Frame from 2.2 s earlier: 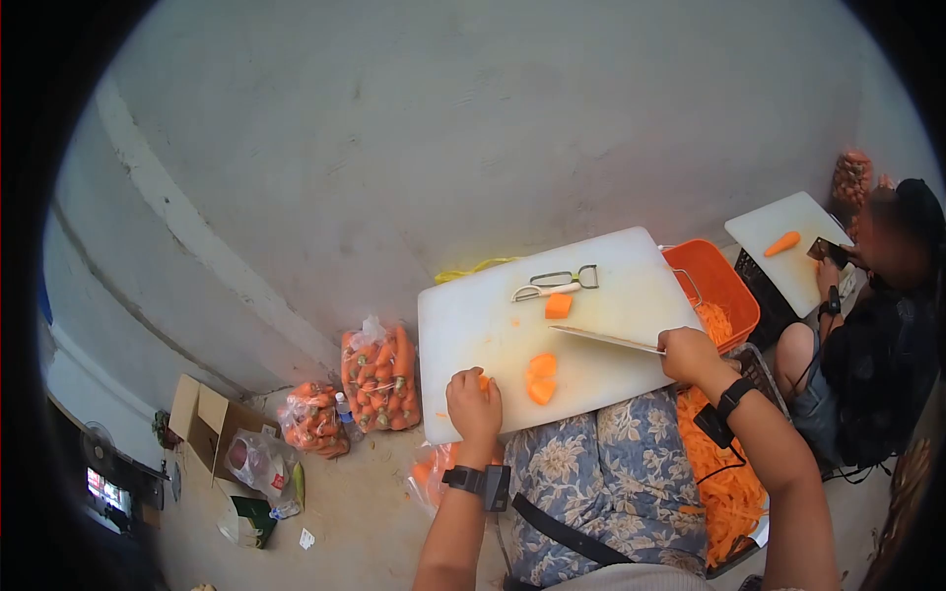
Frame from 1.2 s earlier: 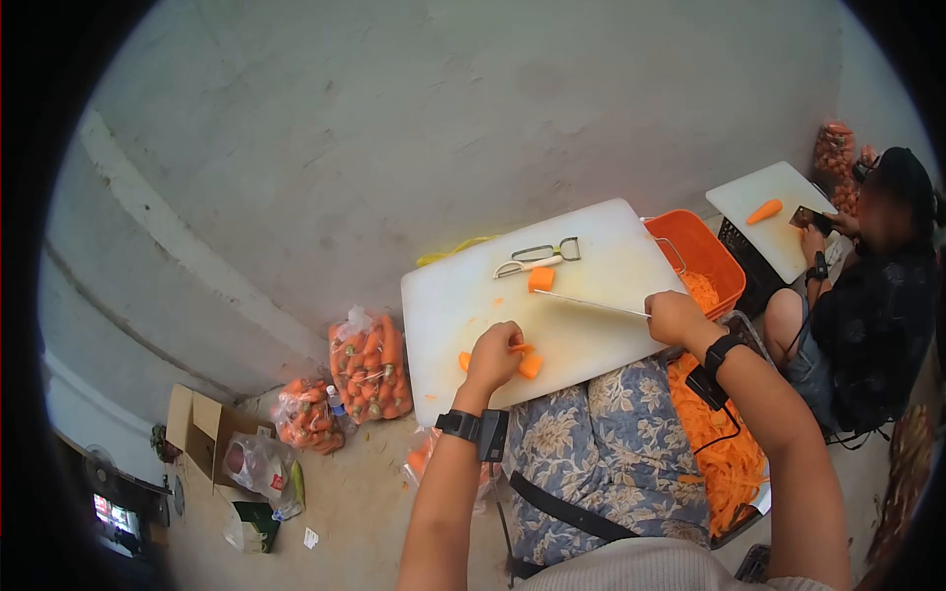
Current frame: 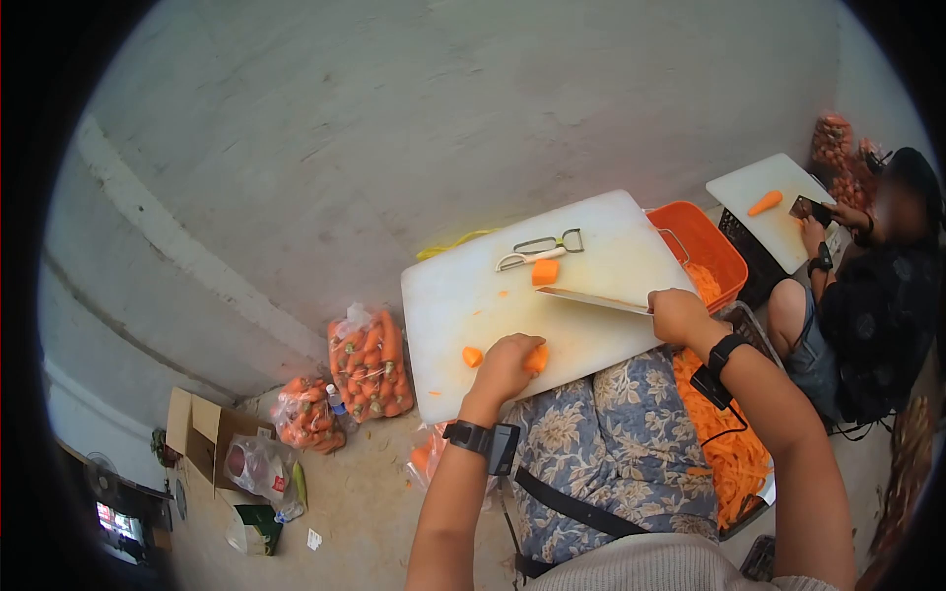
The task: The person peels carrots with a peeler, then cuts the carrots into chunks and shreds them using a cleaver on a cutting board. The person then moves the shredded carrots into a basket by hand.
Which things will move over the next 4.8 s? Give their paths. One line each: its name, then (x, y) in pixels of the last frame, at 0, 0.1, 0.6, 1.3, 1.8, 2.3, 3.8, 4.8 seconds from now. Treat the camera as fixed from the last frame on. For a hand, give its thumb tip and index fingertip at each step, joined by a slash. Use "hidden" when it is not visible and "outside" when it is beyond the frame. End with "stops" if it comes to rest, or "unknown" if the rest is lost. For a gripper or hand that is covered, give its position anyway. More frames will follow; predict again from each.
steel cleaver: (596, 300) (596, 299) (593, 304) (535, 362) (550, 379) (552, 385) (539, 386) (514, 383)
peeled carrot chunks: (537, 358) (536, 358) (552, 361) (553, 360) (554, 359) (563, 363) (557, 359) (548, 355)
left hand: (533, 376)/(542, 341) (536, 373)/(541, 338) (548, 378)/(551, 346) (555, 384)/(550, 367) (549, 390)/(551, 378) (557, 395)/(557, 381) (555, 392)/(552, 377) (554, 391)/(552, 373)
right hand: (663, 320)/(657, 314) (664, 319)/(657, 314) (662, 323)/(657, 318) (617, 359)/(603, 340) (631, 369)/(602, 345) (635, 371)/(597, 344) (618, 357)/(586, 341) (585, 358)/(574, 349)

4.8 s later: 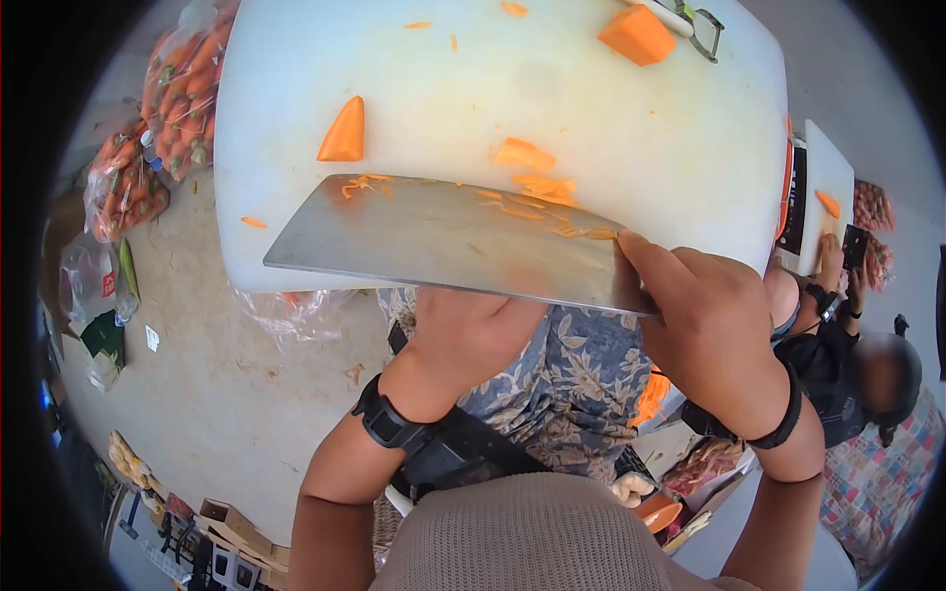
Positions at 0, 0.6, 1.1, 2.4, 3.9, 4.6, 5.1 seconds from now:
steel cleaver: (458, 239) (449, 242) (462, 255) (474, 259) (471, 245) (484, 247) (431, 226)
right hand: (646, 291)/(641, 263) (634, 284)/(640, 268) (668, 310)/(652, 275) (672, 318)/(671, 306) (670, 313)/(668, 304) (684, 332)/(673, 302) (646, 298)/(615, 259)

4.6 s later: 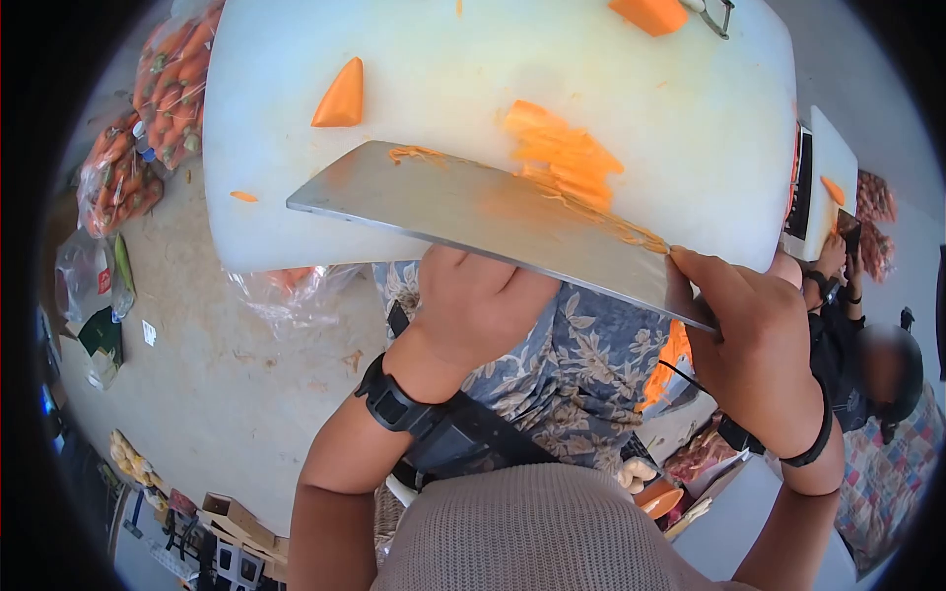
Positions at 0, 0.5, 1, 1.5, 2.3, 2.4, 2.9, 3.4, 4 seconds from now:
steel cleaver: (491, 219) (433, 198) (468, 207) (469, 238) (452, 227) (471, 220) (438, 193) (401, 198) (450, 218)
left hand: (536, 259)/(559, 242) (533, 253)/(559, 232) (531, 257)/(554, 236) (535, 263)/(549, 241) (538, 257)/(557, 237) (532, 260)/(554, 237) (527, 254)/(550, 225) (529, 251)/(552, 227) (525, 261)/(547, 238)
right hand: (702, 310)/(692, 277) (662, 273)/(631, 231) (683, 292)/(657, 251) (695, 317)/(667, 269) (683, 303)/(658, 264) (692, 306)/(663, 265) (647, 275)/(651, 269) (629, 264)/(607, 235) (656, 285)/(656, 273)

